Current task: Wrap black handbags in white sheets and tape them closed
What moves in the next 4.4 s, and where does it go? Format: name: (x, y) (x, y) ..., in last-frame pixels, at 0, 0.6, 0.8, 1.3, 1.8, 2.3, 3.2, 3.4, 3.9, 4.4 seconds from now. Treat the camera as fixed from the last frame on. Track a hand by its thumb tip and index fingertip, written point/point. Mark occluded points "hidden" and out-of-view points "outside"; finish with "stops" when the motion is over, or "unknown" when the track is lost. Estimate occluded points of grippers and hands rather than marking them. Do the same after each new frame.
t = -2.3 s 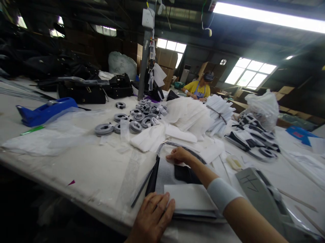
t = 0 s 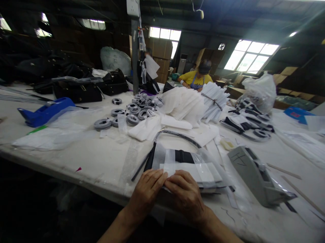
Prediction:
translucent white wrapping strip: (170, 164) (170, 175) (169, 175) (168, 204) (170, 188) (170, 188) (169, 175) (170, 172) (171, 172) (169, 167)
left hand: (161, 186)/(168, 176) (162, 185)/(170, 178) (162, 185)/(169, 178) (161, 183)/(170, 179) (161, 185)/(169, 178) (164, 185)/(169, 179) (161, 190)/(171, 183) (168, 186)/(170, 180) (165, 172)/(166, 179) (176, 186)/(180, 180)
right hand: (172, 186)/(164, 184) (169, 227)/(161, 224) (165, 225)/(155, 212) (175, 213)/(164, 214) (178, 203)/(167, 202) (178, 203)/(169, 199) (173, 186)/(167, 188) (172, 176)/(171, 180) (171, 169)/(175, 173) (171, 170)/(173, 172)

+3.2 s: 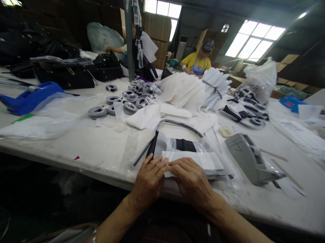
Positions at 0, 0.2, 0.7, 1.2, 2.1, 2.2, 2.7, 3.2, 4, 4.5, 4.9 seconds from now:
translucent white wrapping strip: (170, 161) (170, 158) (171, 156) (171, 153) (168, 149) (169, 149) (168, 149) (168, 152) (174, 151) (173, 149) (169, 150)
left hand: (162, 174)/(172, 168) (170, 171)/(171, 165) (166, 158)/(167, 165) (177, 171)/(181, 165) (175, 172)/(179, 166) (175, 173)/(180, 166) (173, 172)/(179, 165) (172, 172)/(179, 165) (176, 172)/(180, 165) (172, 175)/(179, 168) (164, 172)/(172, 170)
right hand: (175, 171)/(168, 173) (173, 162)/(172, 165) (171, 155)/(175, 159) (171, 156)/(173, 158) (164, 139)/(168, 134) (164, 138)/(167, 134) (160, 136)/(163, 137) (164, 143)/(163, 136) (195, 134)/(193, 137) (279, 161)/(277, 169) (269, 160)/(267, 165)

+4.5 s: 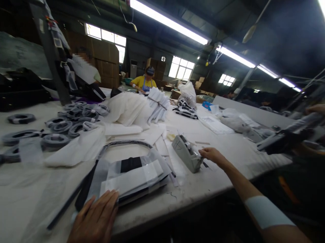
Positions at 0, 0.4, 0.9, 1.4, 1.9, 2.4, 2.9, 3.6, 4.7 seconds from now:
black handbag with white wrapping: (129, 177) (130, 177) (131, 177) (131, 177) (126, 184) (128, 180) (126, 181) (132, 177) (130, 177)
translucent white wrapping strip: (111, 179) (111, 180) (113, 181) (111, 184) (107, 191) (112, 185) stops
piece of clear tape: hidden hidden (204, 163) (165, 174) (109, 192) (114, 185) (112, 187) hidden hidden
left hand: (109, 213)/(120, 198) (104, 215)/(118, 205) (107, 214)/(120, 195) (106, 219)/(118, 196) (105, 227)/(118, 197) (103, 226)/(119, 196) (107, 219)/(118, 195) (98, 184)/(94, 195) (103, 180)/(97, 184)
right hand: (199, 150)/(200, 156) (194, 151)/(196, 155) (205, 161)/(209, 166) unknown

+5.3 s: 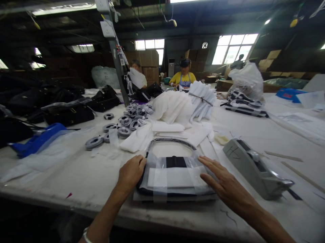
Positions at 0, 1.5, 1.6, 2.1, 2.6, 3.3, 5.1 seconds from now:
black handbag with white wrapping: (174, 174) (172, 173) (171, 174) (175, 173) (177, 172) (174, 175) (179, 168)
left hand: (144, 159)/(144, 165) (147, 164)/(146, 162) (147, 164)/(146, 159) (146, 197)/(147, 175) (145, 194)/(149, 181) (161, 173)/(155, 158) (157, 146)/(155, 151)
right hand: (204, 174)/(200, 159) (191, 181)/(187, 165) (191, 182)/(187, 164) (218, 197)/(207, 161) (215, 191)/(207, 164) (185, 178)/(185, 161) (141, 184)/(148, 183)

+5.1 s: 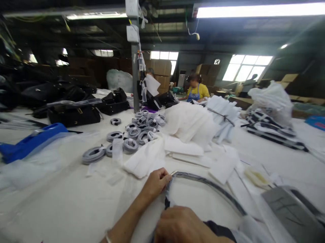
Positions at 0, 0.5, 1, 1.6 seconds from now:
black handbag with white wrapping: (216, 231) (197, 221) (183, 214) outside
coiled gray strap: (131, 145) (131, 145) (135, 144) (213, 187)
right hand: outside (138, 166)/(139, 169) (131, 150)/(134, 146) (223, 214)/(218, 200)

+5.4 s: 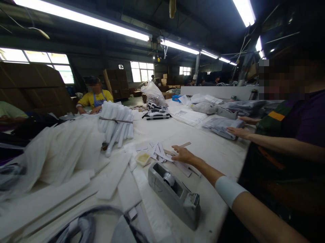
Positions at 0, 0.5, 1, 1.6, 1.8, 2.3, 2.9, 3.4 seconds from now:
stack of white foam sheets: (58, 150) (58, 150) (58, 150) (58, 150) (58, 150) (40, 156) (19, 163) (19, 163)
right hand: (173, 159)/(171, 148) (165, 152)/(166, 150) (164, 153)/(164, 153) (62, 218)/(36, 206) (51, 216)/(21, 213) (68, 164)/(61, 156) (75, 206)/(54, 192) (117, 133)/(114, 121)

